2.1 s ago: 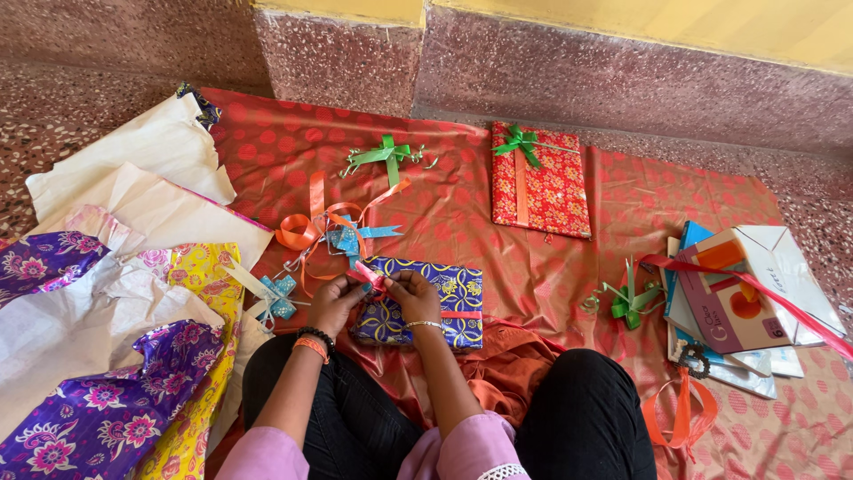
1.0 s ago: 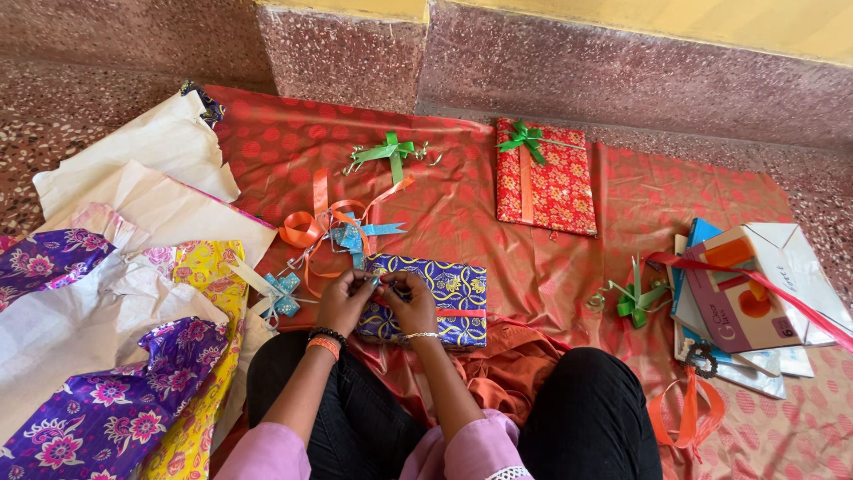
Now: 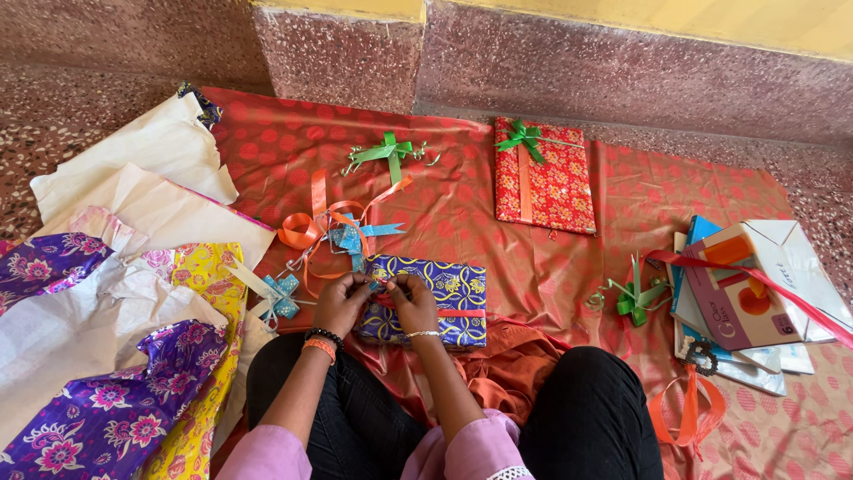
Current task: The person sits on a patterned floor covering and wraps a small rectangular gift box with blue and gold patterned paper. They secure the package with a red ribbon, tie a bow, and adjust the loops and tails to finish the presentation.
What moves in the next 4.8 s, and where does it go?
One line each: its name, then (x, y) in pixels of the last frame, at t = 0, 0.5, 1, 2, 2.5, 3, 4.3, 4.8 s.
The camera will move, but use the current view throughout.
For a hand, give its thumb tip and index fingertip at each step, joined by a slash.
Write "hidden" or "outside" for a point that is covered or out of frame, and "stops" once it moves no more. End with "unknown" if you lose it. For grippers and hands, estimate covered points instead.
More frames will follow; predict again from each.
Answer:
red ribbon: (385, 292) (382, 294) (387, 300) (370, 288) (368, 294) (372, 291) (377, 291) (383, 303)
left hand: (373, 284)/(374, 284) (351, 280)/(351, 275) (355, 274)/(359, 264) (350, 268)/(343, 265) (339, 270)/(335, 260) (320, 259)/(312, 250) (259, 261)/(258, 235) (356, 293)/(345, 267)
right hand: (390, 285)/(393, 282) (398, 281)/(398, 281) (403, 281)/(397, 276) (378, 267)/(383, 267) (381, 268)/(386, 268) (384, 269)/(388, 267) (391, 268)/(393, 267) (392, 279)/(391, 276)

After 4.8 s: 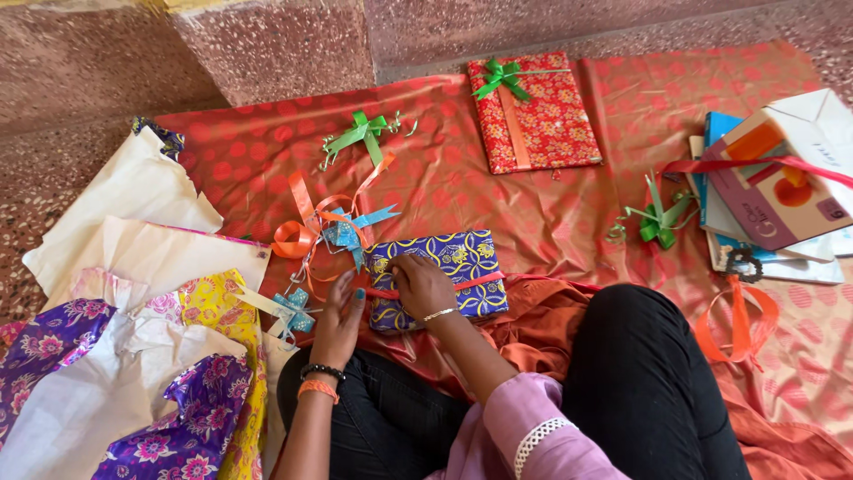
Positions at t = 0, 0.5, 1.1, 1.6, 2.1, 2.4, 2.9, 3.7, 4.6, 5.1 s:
red ribbon: (392, 295) (395, 302) (386, 266) (376, 278) (409, 282) (413, 276) (431, 272) (510, 252) (508, 274) (506, 256)
left hand: (363, 292)/(347, 268) (346, 288)/(353, 276) (365, 282)/(363, 268) (363, 276)/(361, 279) (361, 276)/(361, 275) (352, 275)/(355, 275) (363, 277)/(360, 270) (362, 288)/(351, 282) (346, 284)/(345, 298) (350, 283)/(349, 295)
right hand: (394, 269)/(393, 266) (399, 303)/(396, 292) (393, 265)/(395, 262) (382, 281)/(383, 272) (425, 292)/(424, 267) (456, 273)/(452, 259) (496, 276)/(496, 265) (504, 270)/(513, 254) (519, 265)/(514, 259) (493, 277)/(492, 263)

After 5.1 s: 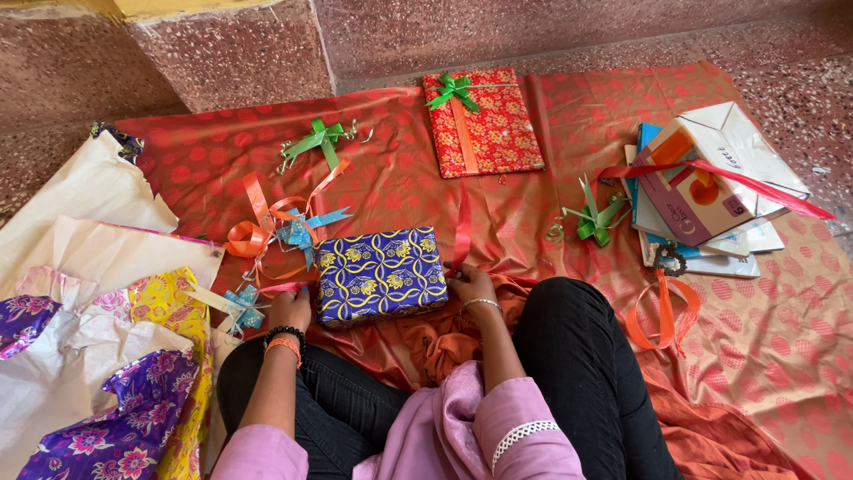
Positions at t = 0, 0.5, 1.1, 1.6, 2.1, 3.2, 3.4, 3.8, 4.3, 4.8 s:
red ribbon: (458, 259) (476, 255) (469, 249) (434, 250) (366, 286) (334, 278) (335, 278) (335, 281) (333, 277) (345, 269)
left hand: (305, 287)/(304, 299) (304, 288)/(304, 304) (291, 286)/(295, 303) (295, 276)/(297, 286) (316, 280)/(315, 283) (326, 285)/(324, 273) (318, 278)/(318, 273) (308, 280)/(312, 276) (313, 280)/(316, 273) (308, 281)/(308, 266)
right hand: (446, 278)/(445, 266) (458, 273)/(464, 266) (477, 254)/(468, 251) (437, 255)/(435, 247) (383, 286)/(376, 271) (336, 280)/(336, 271) (334, 282)/(335, 275) (334, 283)/(338, 277) (335, 277)/(338, 275) (335, 275)/(338, 277)

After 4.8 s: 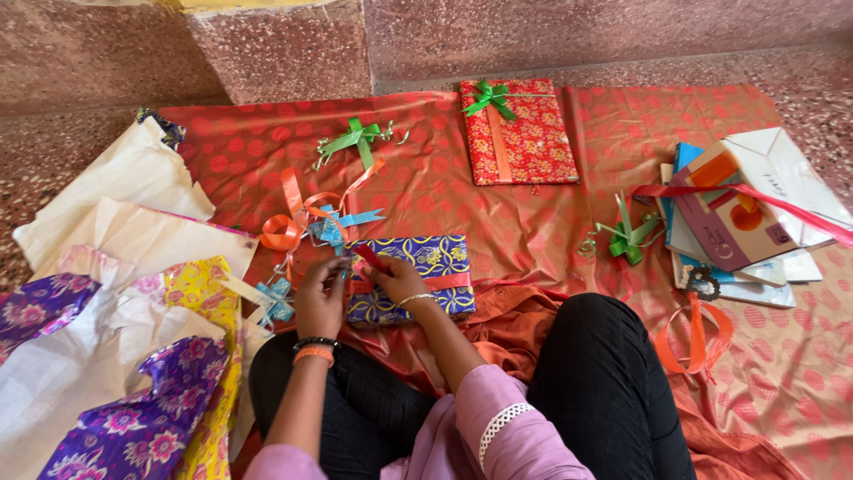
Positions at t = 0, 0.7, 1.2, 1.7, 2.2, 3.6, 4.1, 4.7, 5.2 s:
red ribbon: (375, 264) (372, 266) (368, 271) (366, 276) (367, 280) (355, 295) (357, 295) (367, 297) (365, 293)
left hand: (340, 274)/(341, 258) (353, 281)/(351, 268) (345, 276)/(341, 271) (343, 279)/(340, 272) (326, 274)/(327, 271) (229, 262)/(223, 264) (235, 272)/(229, 257) (357, 310)/(351, 281) (363, 310)/(360, 296)
right hand: (364, 270)/(366, 272) (362, 271)/(365, 274) (358, 277)/(369, 281) (360, 282)/(365, 279) (362, 287)/(365, 280) (349, 286)/(350, 280) (354, 289)/(352, 281) (368, 302)/(362, 290) (359, 293)/(359, 293)

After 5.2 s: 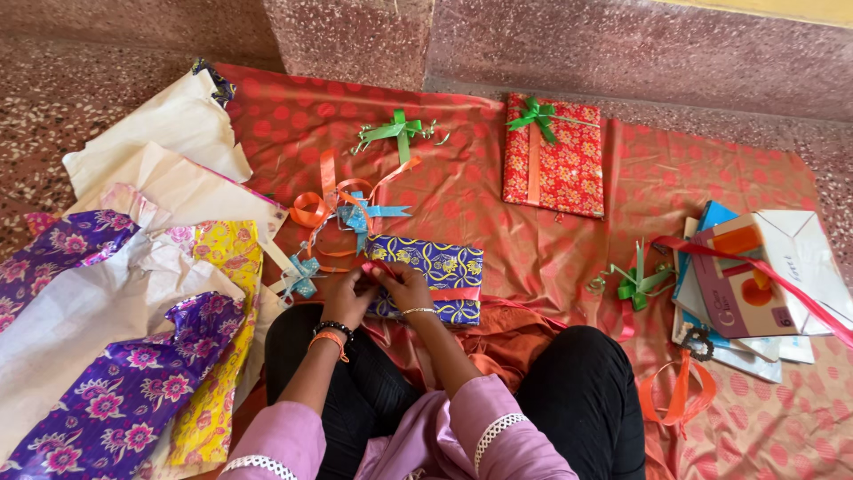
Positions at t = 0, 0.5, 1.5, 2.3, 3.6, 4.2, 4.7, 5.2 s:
left hand: (377, 286)/(376, 273) (366, 274)/(366, 267) (362, 276)/(365, 271) (363, 277)/(361, 271) (381, 287)/(384, 277) (358, 276)/(360, 267) (371, 285)/(366, 270) (375, 285)/(370, 273)
right hand: (376, 270)/(376, 269) (380, 260)/(383, 258) (372, 278)/(373, 263) (393, 273)/(394, 268) (384, 286)/(384, 277) (381, 275)/(384, 271) (382, 275)/(381, 271) (380, 283)/(377, 275)

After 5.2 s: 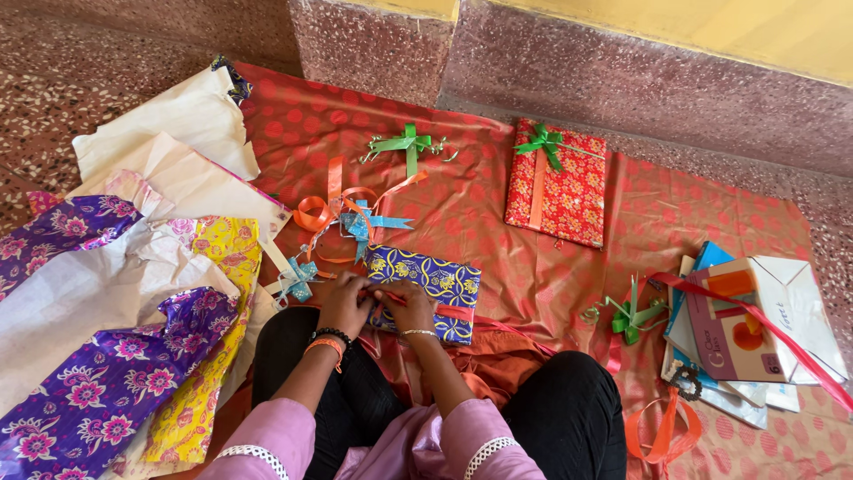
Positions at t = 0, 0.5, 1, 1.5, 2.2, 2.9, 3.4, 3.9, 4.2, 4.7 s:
red ribbon: (389, 297) (386, 298) (382, 296) (385, 296) (383, 301) (376, 289) (371, 287) (377, 293) stops
left hand: (372, 297)/(369, 285) (376, 298)/(366, 291) (374, 299)/(372, 299) (373, 293)/(374, 290) (373, 290)/(367, 292) (378, 295)/(376, 297) (370, 285)/(360, 282) (362, 279)/(355, 277) (361, 278)/(353, 277) (368, 278)/(352, 270)
right hand: (377, 295)/(375, 287) (379, 296)/(377, 286) (377, 296)/(376, 288) (379, 300)/(387, 289) (378, 301)/(386, 297) (374, 307)/(384, 302) (376, 300)/(384, 297) (381, 303)/(389, 301) (389, 302)/(395, 299) (381, 303)/(387, 299)

